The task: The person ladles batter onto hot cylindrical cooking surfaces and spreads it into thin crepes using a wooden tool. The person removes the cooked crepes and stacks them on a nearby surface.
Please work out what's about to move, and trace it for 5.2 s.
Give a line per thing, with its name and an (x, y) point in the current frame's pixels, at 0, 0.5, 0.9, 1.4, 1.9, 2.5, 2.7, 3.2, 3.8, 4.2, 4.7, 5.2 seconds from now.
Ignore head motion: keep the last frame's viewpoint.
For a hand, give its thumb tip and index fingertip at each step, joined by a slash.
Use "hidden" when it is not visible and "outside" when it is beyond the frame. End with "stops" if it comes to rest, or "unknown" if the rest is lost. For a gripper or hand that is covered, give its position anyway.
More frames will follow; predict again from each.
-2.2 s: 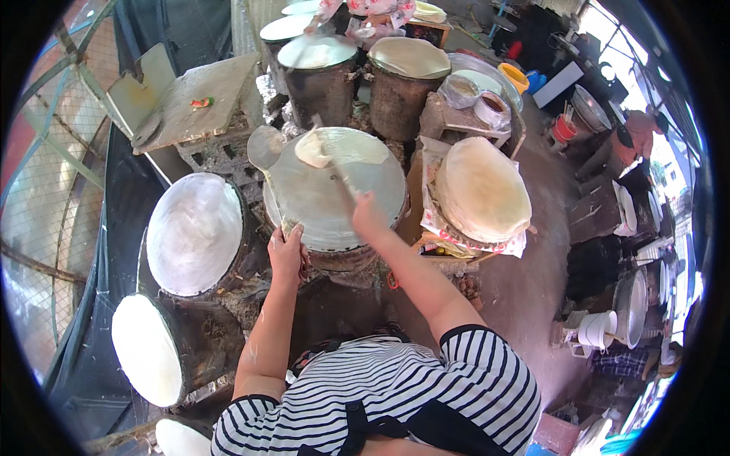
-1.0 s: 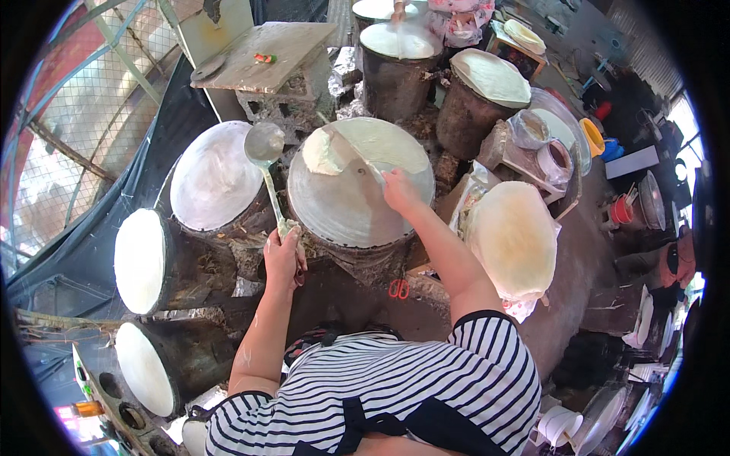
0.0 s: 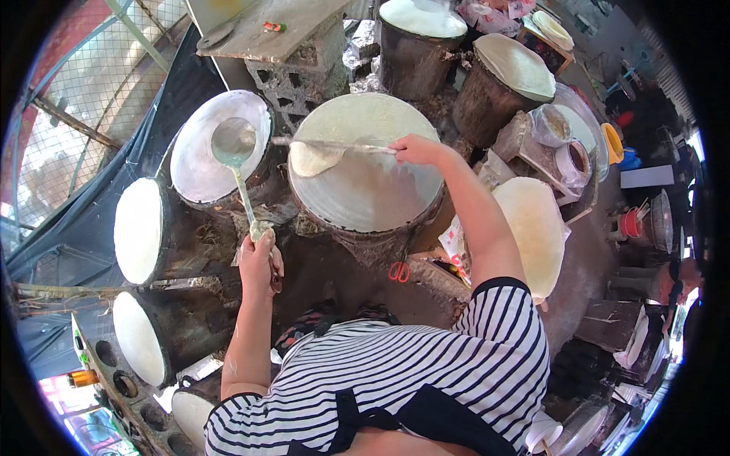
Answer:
metal ladle: (242, 188) (241, 195) (222, 197) (237, 199) (255, 206) (286, 211) (300, 213) (309, 210) (307, 203) (292, 193) (290, 193) (305, 193)
long wooden batter spreader: (348, 147) (348, 170) (319, 226) (335, 228) (359, 231) (391, 232) (362, 243) (380, 232) (420, 193) (424, 177) (416, 178) (434, 186)
left hand: (269, 231)/(270, 236) (257, 238)/(258, 241) (233, 241)/(234, 245) (242, 240)/(241, 248) (261, 245)/(259, 254) (292, 251)/(288, 264) (304, 254)/(300, 266) (316, 253)/(315, 261) (315, 246)/(313, 258) (301, 237)/(301, 247) (299, 235)/(297, 248) (310, 237)/(308, 249)
right hand: (402, 160)/(389, 156) (366, 232)/(366, 235) (308, 245)/(294, 253) (327, 250)/(315, 260) (358, 253)/(345, 268) (391, 253)/(378, 273) (371, 261)/(362, 279) (393, 257)/(390, 267) (428, 233)/(426, 215) (441, 218)/(442, 215) (423, 214)/(428, 196) (424, 230)/(434, 212)

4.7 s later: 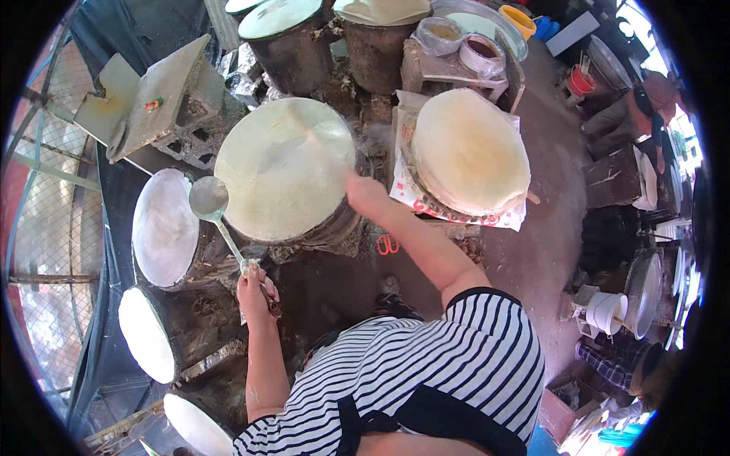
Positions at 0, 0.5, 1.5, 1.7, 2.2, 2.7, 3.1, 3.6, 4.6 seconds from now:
metal ladle: (226, 235) (236, 228) (229, 234) (229, 214) (245, 205) (192, 235) (173, 280) (178, 398) (190, 434)
long wooden batter spreader: (331, 157) (349, 154) (302, 163) (286, 183) (276, 231) (307, 199) (313, 157) (189, 408) (213, 430)
left hand: (252, 266)/(258, 277) (262, 262)/(266, 273) (254, 266)/(257, 275) (254, 247)/(255, 247) (258, 242)/(258, 239) (187, 267)/(193, 274) (183, 322)/(193, 308) (201, 413)/(202, 398) (215, 444)/(210, 433)
right hand: (355, 184)/(352, 166) (363, 198)/(365, 177) (334, 197)/(326, 180) (333, 208)/(318, 189) (280, 260)/(282, 242) (338, 225)/(333, 208) (338, 188)/(332, 176) (234, 398)/(220, 388) (156, 335)/(158, 336)

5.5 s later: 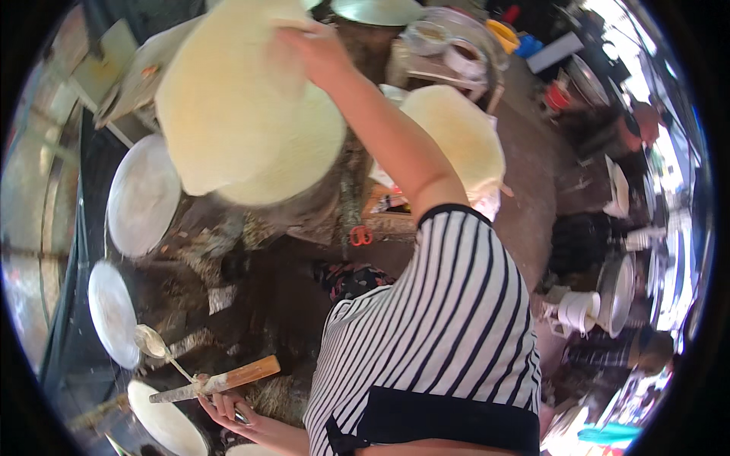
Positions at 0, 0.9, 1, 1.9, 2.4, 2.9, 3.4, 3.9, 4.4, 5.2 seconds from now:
metal ladle: (177, 365) (316, 353) (335, 369) (423, 412) (398, 405) outside (415, 451) (225, 400) (156, 171) (174, 159)
long wooden batter spreader: (214, 383) (369, 363) (387, 368) (374, 420) (374, 419) outside (321, 455) (212, 271) (240, 172) (217, 175)
thin round cooked crepe: (234, 97) (455, 143) stops
left hand: (227, 414)/(205, 401) (350, 388)/(347, 362) (373, 397)/(367, 375) (422, 401)/(424, 393) (395, 396)/(397, 392) (420, 454)/(418, 452) (430, 443)/(429, 438) (261, 418)/(259, 409) (161, 191)/(167, 192) (177, 191)/(173, 186)
right hand: (284, 39)/(281, 38) (514, 156)/(514, 166) (514, 145)/(516, 148) (363, 409)/(360, 408) (358, 411)/(357, 408) outside (303, 434)/(305, 443) (252, 283)/(251, 286) (256, 196)/(256, 200) (224, 208)/(225, 199)

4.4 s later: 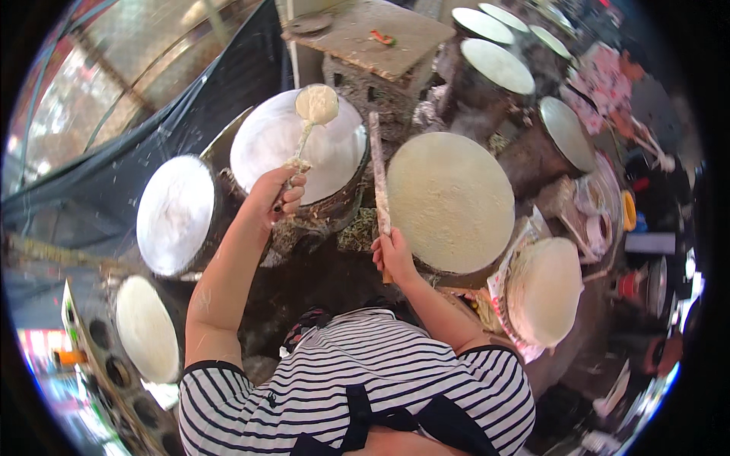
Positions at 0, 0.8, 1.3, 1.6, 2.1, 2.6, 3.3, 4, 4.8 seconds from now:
metal ladle: (303, 140) (314, 127) (298, 113) (287, 103) (268, 114) (252, 125) (235, 138) (228, 148) (205, 157)
long wooden batter spreader: (381, 199) (352, 182) (330, 161) (326, 150) (331, 141) (333, 149) (310, 135) (307, 148) (301, 140)
left hand: (295, 169)/(302, 174) (295, 163)/(294, 153) (284, 153)/(281, 145) (278, 149)/(274, 140) (272, 158)/(273, 156) (257, 163)/(260, 166) (244, 173)/(246, 179) (238, 179)/(241, 187) (218, 192)/(222, 195)
right hand: (382, 236)/(379, 238) (338, 220)/(344, 211) (328, 201)/(331, 192) (325, 191)/(329, 186) (331, 176)/(334, 172) (325, 185)/(329, 179) (313, 166)/(317, 162) (318, 184)/(317, 176) (339, 164)/(335, 161)

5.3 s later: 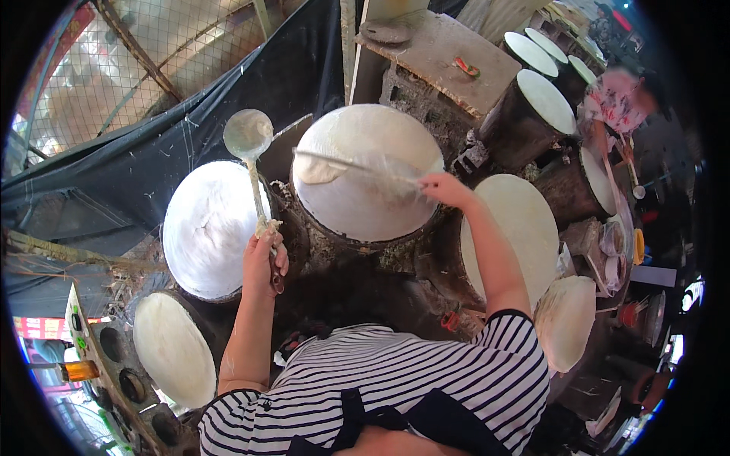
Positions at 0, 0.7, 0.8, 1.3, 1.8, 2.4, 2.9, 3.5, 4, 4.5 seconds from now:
metal ladle: (254, 182) (247, 213) (248, 211) (227, 215) (246, 209) (279, 212) (312, 228) (343, 228) (327, 217) (306, 208)
long wooden batter spreader: (367, 170) (382, 186) (384, 187) (325, 237) (332, 245) (354, 249) (385, 247) (396, 248) (412, 235) (422, 219)
left hand: (270, 229)/(275, 231) (264, 258)/(268, 259) (262, 257)/(266, 258) (237, 260)/(242, 262) (251, 254)/(254, 257) (280, 257)/(284, 259) (309, 271)/(312, 272) (339, 274)/(342, 276) (324, 260)/(326, 266) (303, 251)/(305, 256)
right hand: (422, 189)/(417, 188) (436, 201)/(437, 197) (419, 227)/(424, 227) (316, 263)/(305, 270) (322, 268)/(311, 276) (351, 267)/(339, 281) (384, 265)/(372, 283) (402, 264)/(394, 284) (416, 254)/(413, 270) (428, 254)/(433, 252)

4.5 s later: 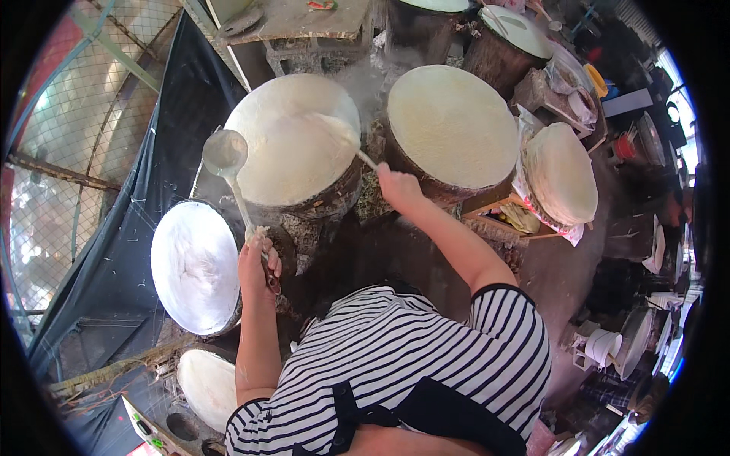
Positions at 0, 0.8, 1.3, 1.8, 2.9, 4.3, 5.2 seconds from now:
metal ladle: (238, 196) (244, 188) (250, 185) (245, 190) (256, 173) (280, 451) outside
long wooden batter spreader: (356, 150) (359, 130) (353, 117) (348, 131) (286, 202) (284, 428) outside
thin round cooked crepe: (209, 389) (209, 389) (209, 389) (209, 389) (209, 389) (209, 389) (175, 399)
left hand: (257, 233)/(262, 237) (260, 226)/(266, 226) (264, 226)/(270, 229) (263, 224)/(268, 233) (272, 204)/(270, 201) (306, 449)/(299, 434) outside
right hand: (380, 177)/(385, 173) (370, 162)/(367, 135) (370, 147)/(361, 125) (361, 168)/(353, 144) (291, 226)/(290, 210) (327, 405)/(298, 404) (174, 392)/(176, 388)

